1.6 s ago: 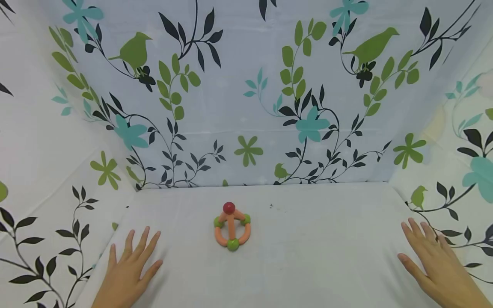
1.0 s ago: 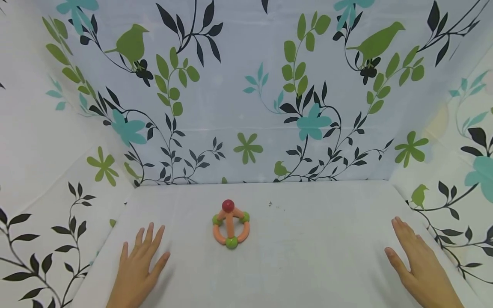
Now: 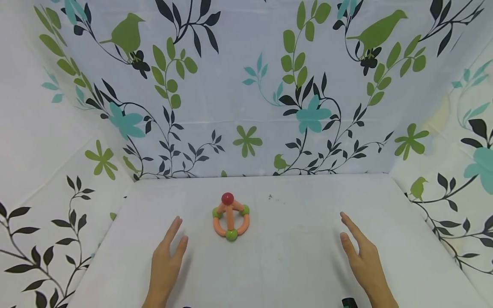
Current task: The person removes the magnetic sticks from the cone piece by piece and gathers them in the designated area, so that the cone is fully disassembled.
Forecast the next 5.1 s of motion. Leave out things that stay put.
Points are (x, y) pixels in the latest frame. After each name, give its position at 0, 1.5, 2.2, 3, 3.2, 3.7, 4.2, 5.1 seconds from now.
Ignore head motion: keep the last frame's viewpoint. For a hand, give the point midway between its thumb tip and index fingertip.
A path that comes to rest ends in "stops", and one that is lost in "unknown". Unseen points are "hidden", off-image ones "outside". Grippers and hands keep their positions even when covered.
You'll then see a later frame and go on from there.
red magnetic ball: (227, 198) (227, 198) (242, 202) (261, 209) (263, 211) (264, 212) stops
curved orange magnetic stick: (230, 217) (230, 217) (243, 220) (266, 227) (268, 227) stops
curved orange magnetic stick: (237, 204) (237, 204) (250, 208) hidden hidden hidden hidden hidden
orange and green magnetic ring assembly: (231, 221) (232, 221) (243, 224) (260, 233) (260, 233) stops
left hand: (181, 225) (217, 216) (228, 222) (241, 228) (244, 229) (250, 226) stops
right hand: (337, 222) (273, 219) (258, 216) (259, 219) (260, 220) (261, 219) (262, 218) (261, 215)

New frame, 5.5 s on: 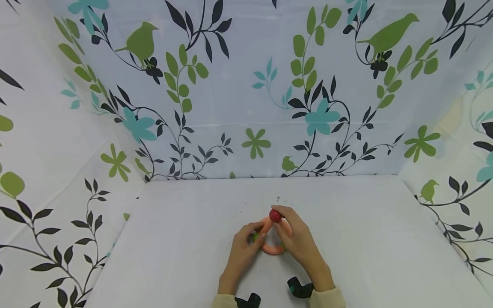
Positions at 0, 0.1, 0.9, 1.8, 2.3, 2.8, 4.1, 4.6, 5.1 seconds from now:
red magnetic ball: (275, 216) (275, 216) (276, 215) (277, 215) (277, 215) (279, 216) (282, 210) (286, 208) (289, 207)
right hand: (270, 217) (269, 217) (270, 217) (270, 217) (270, 218) (272, 217) (273, 212) (278, 208) (281, 207)

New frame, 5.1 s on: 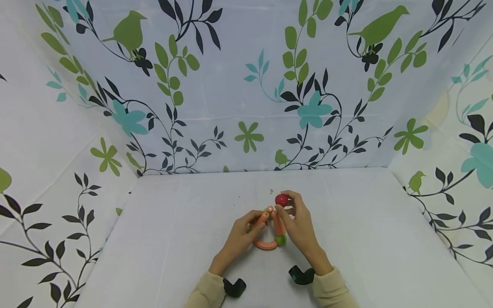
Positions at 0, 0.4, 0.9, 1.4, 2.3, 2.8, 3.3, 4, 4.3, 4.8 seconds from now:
red magnetic ball: (281, 200) (280, 201) (281, 201) (289, 200) (305, 201) (310, 202) stops
left hand: (263, 220) (262, 219) (262, 219) (262, 215) (270, 214) (273, 216) (271, 218) (271, 213) (261, 215) (253, 224)
right hand: (273, 200) (272, 200) (273, 202) (282, 200) (299, 200) (303, 200) (305, 201) (306, 204) (305, 203) (309, 205)

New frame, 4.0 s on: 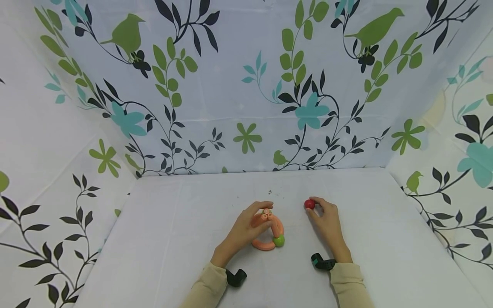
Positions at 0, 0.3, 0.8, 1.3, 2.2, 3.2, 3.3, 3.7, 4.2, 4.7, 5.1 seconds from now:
left hand: (269, 213) (260, 216) (251, 225) (249, 230) (250, 231) (261, 239) (262, 238) (265, 235) (269, 234) stops
right hand: (304, 204) (303, 204) (307, 206) (300, 213) (272, 229) stops

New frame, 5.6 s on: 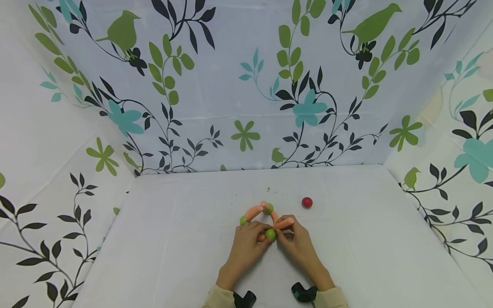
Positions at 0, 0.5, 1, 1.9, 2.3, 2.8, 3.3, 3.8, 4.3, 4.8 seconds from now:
curved orange magnetic stick: (284, 222) (285, 219) (287, 214) (310, 204) (325, 202) (330, 205) (325, 209) stops
curved orange magnetic stick: (265, 204) (265, 204) (265, 204) (267, 206) (267, 206) (268, 206) (271, 209) (272, 212) stops
left hand: (268, 233) (268, 233) (267, 234) (267, 236) (266, 236) (265, 236) (266, 238) (266, 241) (264, 240) (261, 240)
right hand: (273, 228) (274, 226) (279, 220) (307, 209) (323, 209) (329, 211) (328, 213) stops

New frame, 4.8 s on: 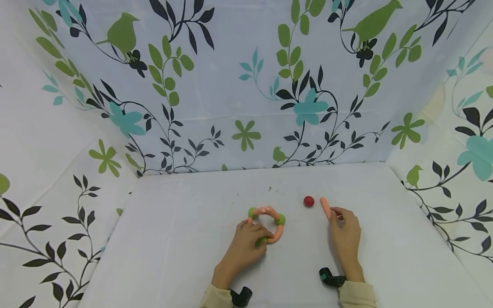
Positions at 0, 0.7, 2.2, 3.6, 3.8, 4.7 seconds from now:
curved orange magnetic stick: (273, 213) (275, 216) (278, 223) (283, 222) stops
right hand: (327, 212) (284, 221) (272, 231) (273, 229) stops

